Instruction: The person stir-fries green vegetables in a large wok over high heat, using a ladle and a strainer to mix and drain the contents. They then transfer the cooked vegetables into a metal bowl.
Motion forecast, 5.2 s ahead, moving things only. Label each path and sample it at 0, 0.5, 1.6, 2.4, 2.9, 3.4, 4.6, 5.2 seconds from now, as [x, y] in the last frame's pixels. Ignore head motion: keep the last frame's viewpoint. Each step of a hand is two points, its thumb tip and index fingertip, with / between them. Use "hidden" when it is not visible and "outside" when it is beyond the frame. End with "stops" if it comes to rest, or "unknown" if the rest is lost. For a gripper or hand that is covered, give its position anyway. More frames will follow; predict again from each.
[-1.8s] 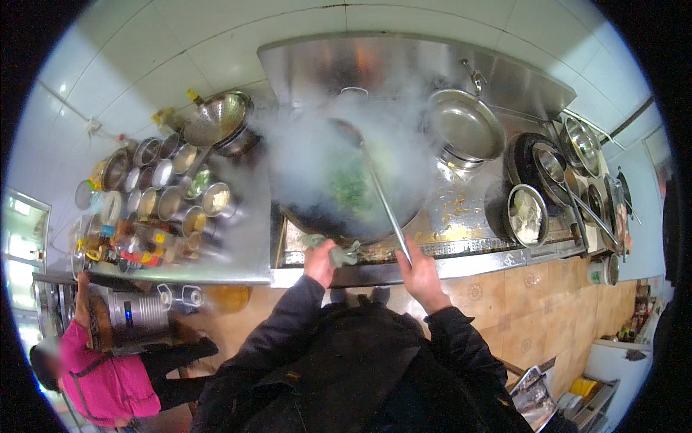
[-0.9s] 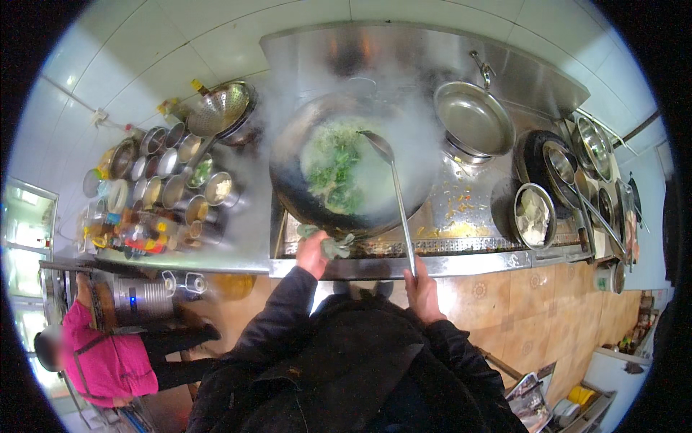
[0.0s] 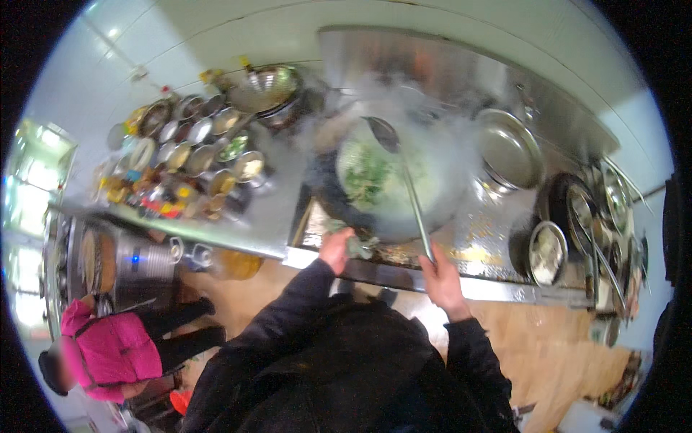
long-handled metal ladle: [407, 175] [426, 164] [398, 230] [386, 219] [445, 195] [483, 281] [493, 259] [511, 265]
perforated steel strainer: [261, 92] [261, 92] [261, 92] [261, 92] [261, 92] [263, 88] [527, 169] [463, 57]
grey-green cloth: [354, 242] [333, 243] [266, 207] stops
left hand: [353, 230]/[352, 232] [330, 232]/[330, 234] [270, 229]/[274, 210] [262, 252]/[261, 235] [273, 235]/[274, 232] [229, 135]/[227, 138] [403, 226]/[403, 214] [353, 218]/[364, 207]
right hand: [425, 259]/[428, 245] [432, 261]/[439, 244] [394, 313]/[386, 303] [404, 282]/[388, 278] [459, 289]/[442, 274] [454, 352]/[458, 343] [439, 341]/[467, 329] [457, 329]/[476, 321]

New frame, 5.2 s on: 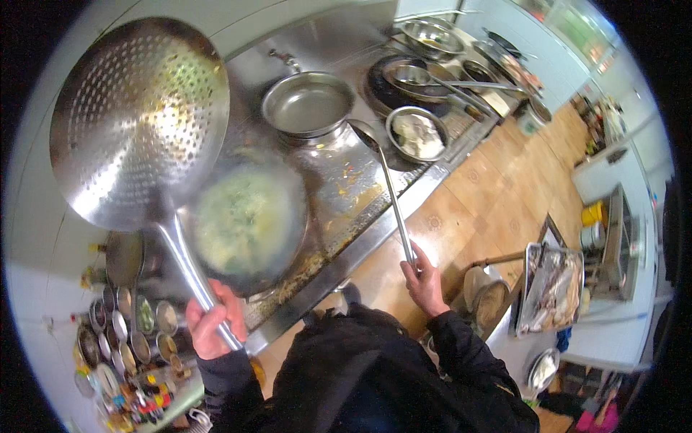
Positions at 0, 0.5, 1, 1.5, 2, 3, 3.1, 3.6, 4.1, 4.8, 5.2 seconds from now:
long-handled metal ladle: [387, 179] [292, 214] [265, 190] [268, 250] [250, 252] [281, 213] [282, 213] [282, 214] [289, 206] [261, 256] [261, 260]
perforated steel strainer: [146, 135] [162, 313] [173, 324] [193, 333] [192, 330] [159, 321] [158, 320] [158, 321] [198, 331] [192, 328] [192, 328]
left hand: [219, 302]/[220, 286] [241, 376]/[241, 370] [246, 379]/[247, 380] [253, 377]/[256, 387] [251, 375]/[253, 383] [206, 350]/[208, 360] [204, 346]/[205, 355] [204, 346]/[207, 353] [258, 385]/[260, 391] [257, 383]/[259, 387] [253, 378]/[256, 387]
right hand: [404, 265]/[411, 243] [368, 267]/[359, 247] [319, 236]/[317, 216] [321, 261]/[309, 272] [327, 295]/[322, 279] [336, 277]/[336, 262] [336, 277]/[336, 262] [334, 279]/[333, 264] [333, 270]/[338, 256] [311, 273]/[303, 282] [333, 293]/[331, 279]

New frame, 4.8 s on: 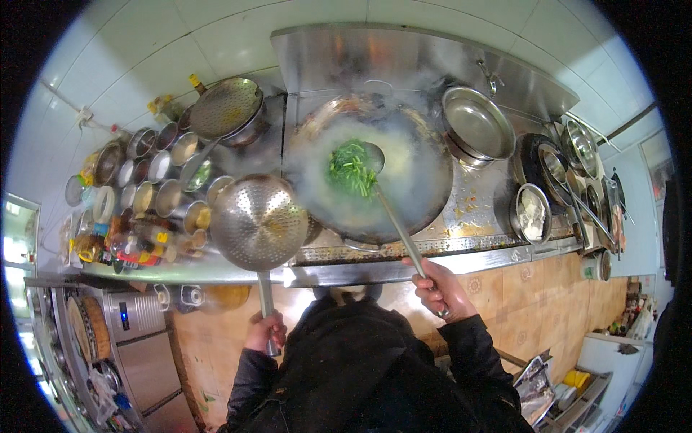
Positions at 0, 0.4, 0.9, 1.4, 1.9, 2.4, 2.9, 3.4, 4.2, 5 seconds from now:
long-handled metal ladle: [391, 214] [380, 216] [425, 164] [387, 219] [381, 219] [403, 191] [378, 216] [418, 198] [421, 234] [487, 211]
perforated steel strainer: [258, 225] [258, 226] [272, 237] [280, 241] stops
left hand: [277, 316]/[274, 321] [276, 309]/[272, 319] [286, 321]/[283, 328] [293, 325]/[293, 328] [290, 325]/[289, 329] [290, 325]/[289, 330] [295, 325]/[290, 335] [298, 325]/[293, 335] [293, 328]/[288, 338] [297, 321]/[294, 328]
right hand: [427, 260]/[408, 262] [423, 287]/[425, 274] [433, 224]/[438, 215] [427, 256]/[404, 259] [427, 293]/[428, 274] [411, 271]/[420, 255] [422, 295]/[421, 280] [445, 278]/[435, 271] [468, 300]/[460, 302] [507, 292]/[489, 286]

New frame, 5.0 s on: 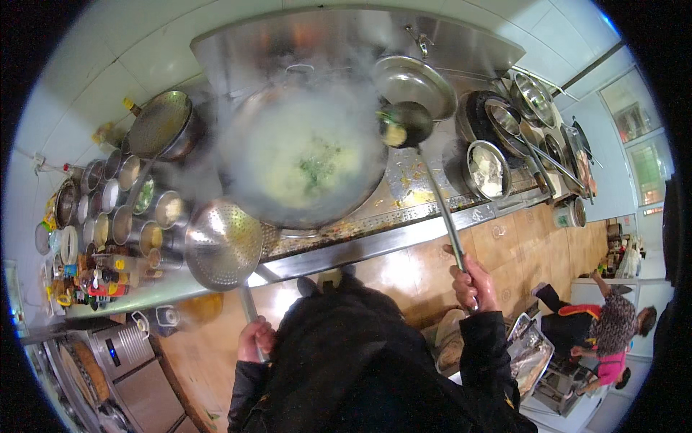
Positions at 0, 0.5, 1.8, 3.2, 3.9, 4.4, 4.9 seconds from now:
long-handled metal ladle: [428, 173] [452, 168] [336, 194] [328, 197] [323, 198] [377, 155] [329, 186]
right hand: [468, 255]/[447, 251] [459, 244]/[452, 242] [378, 218]/[358, 226] [357, 208]/[343, 220] [397, 262]/[398, 252] [397, 222]/[401, 215] [384, 226]/[364, 237]

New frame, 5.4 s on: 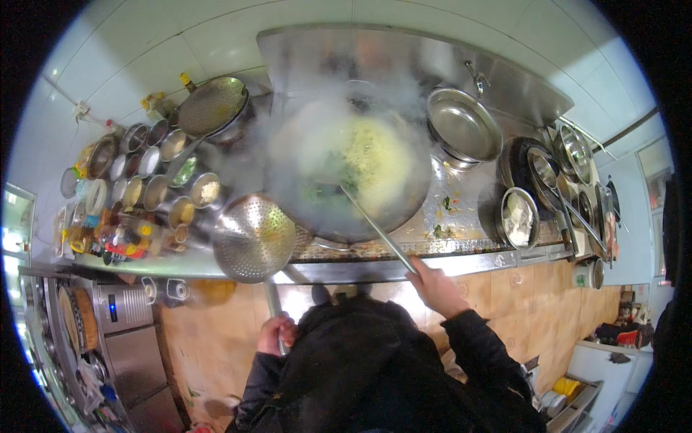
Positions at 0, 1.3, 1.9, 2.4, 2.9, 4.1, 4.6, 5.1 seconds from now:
long-handled metal ladle: [362, 211] [369, 183] [382, 181] [371, 163] [371, 204] [380, 218] [387, 213] [420, 170]
perforated steel strainer: [254, 241] [255, 242] [257, 240] [255, 241] [255, 241] [255, 242] [262, 241] [268, 240]
right hand: [409, 276]/[411, 260] [389, 266]/[395, 253] [398, 256]/[401, 249] [393, 214]/[396, 222] [416, 261]/[417, 258] [413, 255]/[392, 259] [429, 267]/[408, 270] [424, 258]/[428, 251]

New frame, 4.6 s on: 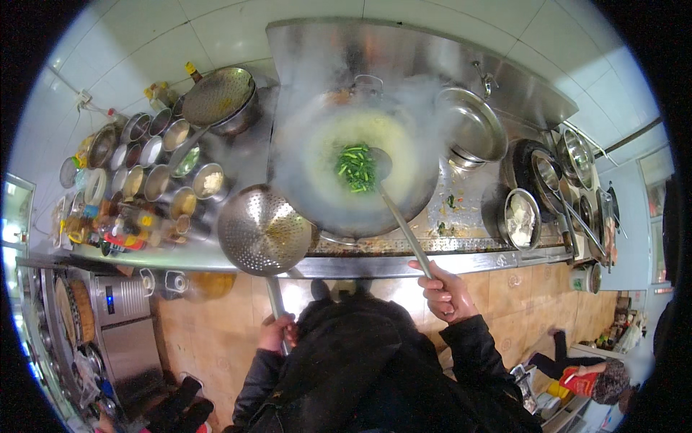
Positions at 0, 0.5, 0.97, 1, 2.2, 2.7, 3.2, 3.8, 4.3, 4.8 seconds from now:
long-handled metal ladle: [394, 208] [426, 166] [400, 183] [400, 183] [383, 180] [394, 155] [412, 205] [375, 224] [410, 192] [483, 224]
perforated steel strainer: [265, 234] [271, 233] [271, 233] [270, 233] [274, 233] [270, 233] [270, 233] [270, 233] [271, 234] [236, 223]
left hand: [290, 316]/[289, 319] [291, 314]/[291, 319] [290, 316]/[290, 318] [290, 316]/[290, 318] [285, 314]/[284, 319] [277, 314]/[282, 312] [279, 317]/[284, 317] [283, 318]/[287, 318] [286, 319]/[286, 323] [271, 314]/[267, 322]
right hand: [435, 263]/[414, 265] [429, 254]/[432, 247] [400, 267]/[408, 257] [400, 267]/[408, 256] [404, 249]/[410, 237] [414, 235]/[419, 221] [456, 285]/[446, 284] [429, 292]/[417, 293] [457, 281]/[438, 276] [474, 301]/[480, 292]

